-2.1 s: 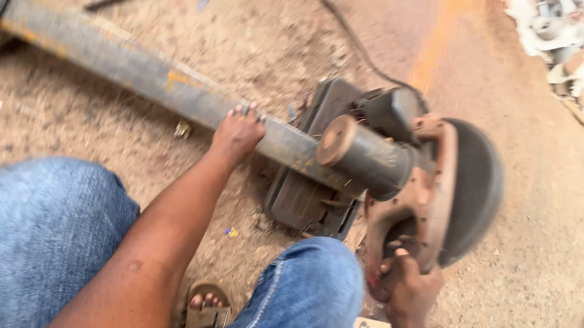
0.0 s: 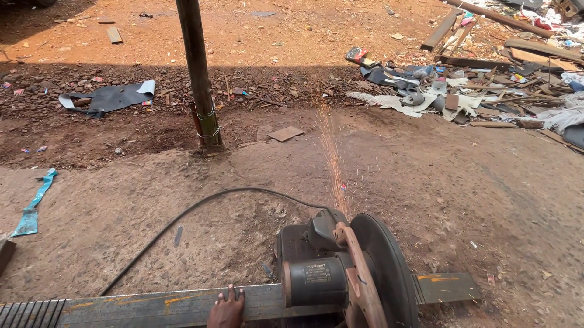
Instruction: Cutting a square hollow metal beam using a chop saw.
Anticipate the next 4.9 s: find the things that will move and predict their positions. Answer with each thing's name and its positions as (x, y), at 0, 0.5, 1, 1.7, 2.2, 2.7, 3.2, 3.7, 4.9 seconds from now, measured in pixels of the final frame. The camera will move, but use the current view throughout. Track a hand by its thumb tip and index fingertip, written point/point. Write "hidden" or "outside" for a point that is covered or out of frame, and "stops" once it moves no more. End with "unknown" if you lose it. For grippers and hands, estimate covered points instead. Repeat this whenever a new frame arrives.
chop saw with reddish handle: hidden hidden (357, 265) (344, 247) (329, 259) (326, 258) (325, 255) (323, 254) (338, 230)
long hollow metal beam: (196, 307) (196, 305) (201, 298) (203, 276) (204, 276) (199, 279) (202, 279) (203, 287) (203, 284)
left hand: (244, 319)/(243, 289) (239, 310)/(244, 285) (242, 308)/(244, 283) (256, 272)/(258, 253) (257, 272)/(260, 253) (258, 283)/(257, 261) (261, 278)/(258, 259) (267, 264)/(255, 281) (263, 281)/(268, 255)

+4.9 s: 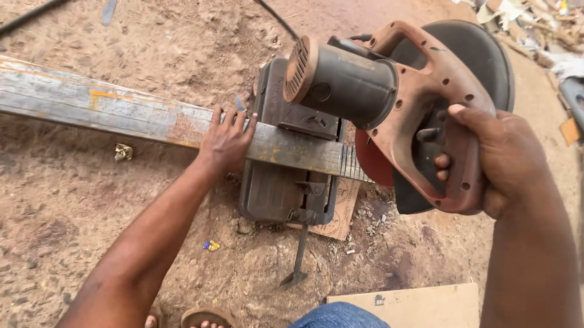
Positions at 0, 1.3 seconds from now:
chop saw with reddish handle: (397, 105) (355, 127)
long hollow metal beam: (160, 120) (181, 111)
left hand: (239, 140)/(252, 113) (239, 127)/(242, 102)
right hand: (460, 109)/(445, 118) (387, 176)/(380, 169)

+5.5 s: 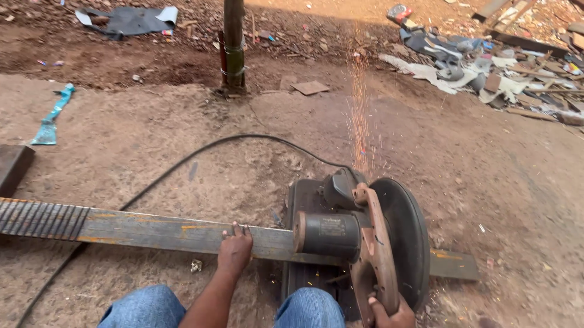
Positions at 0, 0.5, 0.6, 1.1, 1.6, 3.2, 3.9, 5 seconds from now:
chop saw with reddish handle: (363, 240) (373, 214) (361, 212) (339, 230) (336, 235) (414, 196) (366, 212) (344, 209)
long hollow metal beam: (208, 237) (212, 231) (208, 234) (203, 240) (202, 241) (391, 259) (215, 240) (206, 235)
left hand: (245, 253)/(244, 225) (254, 238)/(250, 219) (259, 242)/(264, 222) (268, 238)/(267, 218) (266, 239)/(267, 219) (380, 181)/(373, 171) (289, 221)/(274, 235) (284, 217)/(276, 226)
right hand: (376, 302)/(380, 292) (404, 250)/(407, 243) (394, 242)/(396, 239) (363, 278)/(361, 273) (359, 282)/(359, 275) (414, 185)/(422, 182) (396, 245)/(396, 242) (377, 249)/(378, 239)

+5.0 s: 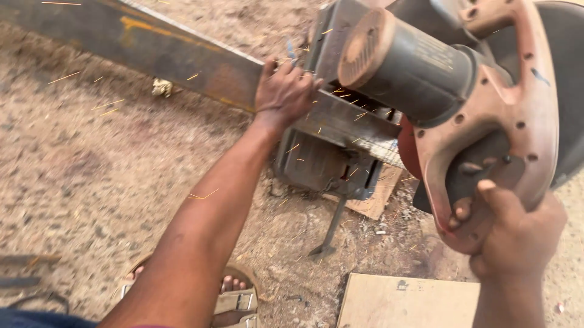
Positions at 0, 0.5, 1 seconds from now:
chop saw with reddish handle: (461, 100) (510, 87) (575, 69)
long hollow metal beam: (201, 66) (185, 43) (266, 101)
left hand: (321, 78)/(302, 88) (297, 85)/(292, 56) (120, 277)/(60, 271)

